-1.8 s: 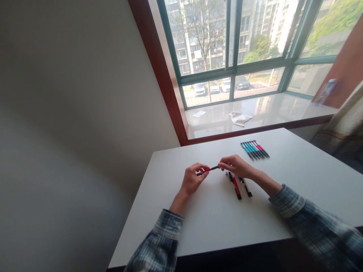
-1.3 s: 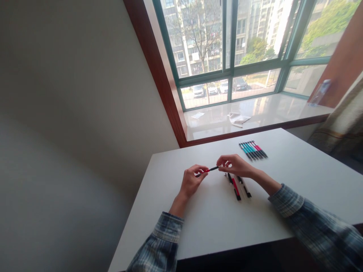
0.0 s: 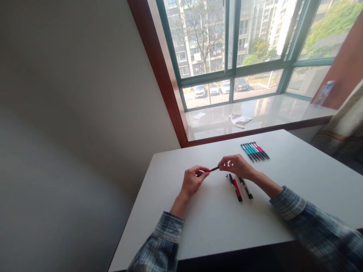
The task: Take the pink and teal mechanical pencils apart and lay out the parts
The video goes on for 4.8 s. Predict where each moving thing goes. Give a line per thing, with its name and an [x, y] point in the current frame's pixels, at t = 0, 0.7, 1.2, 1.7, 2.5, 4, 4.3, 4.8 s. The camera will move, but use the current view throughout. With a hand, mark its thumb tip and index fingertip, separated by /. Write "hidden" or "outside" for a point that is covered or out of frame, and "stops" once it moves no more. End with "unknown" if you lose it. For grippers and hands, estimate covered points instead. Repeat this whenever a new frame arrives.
right hand: [219, 169]/[220, 168] [219, 168]/[219, 167] [219, 167]/[220, 166] [218, 167]/[219, 168] [218, 167]/[220, 169] [217, 167]/[221, 172] [217, 172]/[217, 169] [216, 167]/[225, 177]

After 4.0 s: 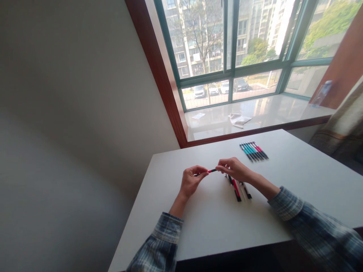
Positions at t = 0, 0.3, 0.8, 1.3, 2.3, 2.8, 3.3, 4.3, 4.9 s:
pink and black mechanical pencil: [208, 172] [207, 172] [208, 173] [205, 171] [209, 165] [261, 141] [262, 149] stops
left hand: [211, 172]/[209, 173] [211, 172]/[209, 173] [212, 173]/[211, 175] [185, 161]/[191, 152] [197, 163]/[195, 156] [198, 165]/[197, 160] [198, 166]/[197, 163] [194, 165]/[195, 163] [195, 165]/[195, 164]
right hand: [216, 168]/[220, 173] [216, 173]/[216, 169] [215, 168]/[224, 178] [215, 165]/[218, 172] [219, 167]/[215, 166] [265, 148]/[267, 147] [266, 153]/[267, 152] [242, 167]/[236, 159] [236, 185]/[226, 174]

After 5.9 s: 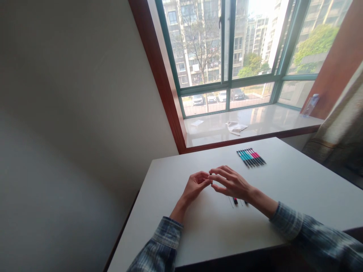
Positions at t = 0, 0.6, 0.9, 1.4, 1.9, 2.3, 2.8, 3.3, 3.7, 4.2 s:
black pencil grip section: [219, 178] [208, 175] [209, 176] [210, 177] [211, 177] [211, 177] [210, 176] [210, 178] [211, 177] [213, 177]
small silver cone tip: [224, 181] [223, 180] [217, 172] [215, 173] [216, 174] [216, 174] [215, 173] [216, 176] [215, 180] hidden
right hand: [214, 186]/[208, 181] [224, 180]/[223, 178] [218, 172]/[217, 171] [218, 174]/[216, 172] [217, 174]/[215, 172] [216, 174]/[218, 177] [216, 178]/[216, 173] [216, 177]/[218, 178] [216, 183]/[218, 184] [215, 186]/[217, 188]

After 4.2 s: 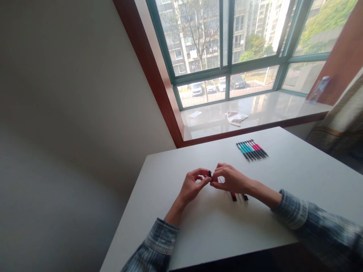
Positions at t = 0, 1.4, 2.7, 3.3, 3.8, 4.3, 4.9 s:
black pencil grip section: [210, 175] [199, 168] [198, 171] [196, 170] [201, 169] [205, 171] [206, 172]
pink pencil barrel with black clip: [234, 196] [226, 198] [202, 185] [200, 185] [201, 184] [203, 185] [203, 185]
small silver cone tip: hidden [199, 162] [196, 166] [194, 166] [201, 164] [206, 166] [207, 167]
left hand: [213, 178]/[213, 176] [204, 175]/[203, 170] [204, 177]/[206, 174] [204, 176]/[203, 174] [207, 176]/[207, 174] [210, 178]/[209, 176] [211, 179]/[210, 177]
right hand: [212, 184]/[214, 187] [231, 203]/[218, 174] [230, 190]/[228, 184] [219, 168]/[220, 167] [217, 159]/[214, 159] [212, 168]/[209, 165] [211, 170]/[210, 167]

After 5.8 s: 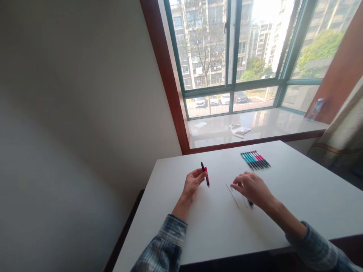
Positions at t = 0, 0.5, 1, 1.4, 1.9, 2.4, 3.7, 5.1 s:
black pencil grip section: [202, 167] [195, 166] [205, 171] [208, 173] [205, 173] [209, 172] [217, 176] [225, 160]
pink pencil barrel with black clip: [207, 177] [202, 175] [208, 179] [209, 181] [209, 179] [211, 184] [214, 189] [201, 176]
small silver cone tip: [201, 162] [193, 162] [204, 166] [207, 169] [205, 169] [209, 167] [218, 172] hidden
thin white refill tube: [233, 195] [223, 201] [220, 169] [212, 162] [206, 167] [212, 168] [220, 173] [210, 170]
left hand: [208, 173]/[207, 170] [202, 171]/[200, 169] [210, 176]/[209, 174] [213, 178]/[211, 175] [211, 177]/[210, 175] [214, 179]/[214, 176] [220, 184]/[220, 183] [205, 175]/[207, 173]
right hand: [231, 184]/[234, 188] [233, 199]/[232, 205] [220, 173]/[218, 173] [210, 167]/[211, 167] [226, 180]/[226, 182] [230, 190]/[228, 193] [224, 166]/[222, 162] [227, 161]/[222, 160]

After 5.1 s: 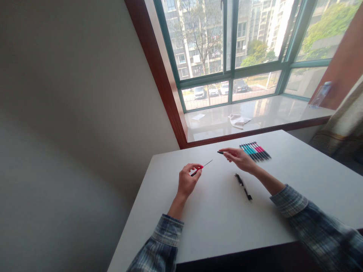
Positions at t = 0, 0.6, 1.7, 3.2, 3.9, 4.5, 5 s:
black pencil grip section: [222, 153] [219, 159] [218, 161] [214, 168] stops
pink pencil barrel with black clip: [197, 171] [198, 172] [199, 172] [203, 174] stops
left hand: [201, 170]/[203, 168] [201, 171]/[204, 169] [202, 172]/[205, 170] [207, 173]/[210, 172] stops
right hand: [224, 154]/[219, 152] [223, 160]/[221, 158] [221, 162]/[220, 160] [218, 163]/[218, 167] [218, 165]/[223, 174] [219, 168]/[219, 167] [218, 166]/[220, 171]

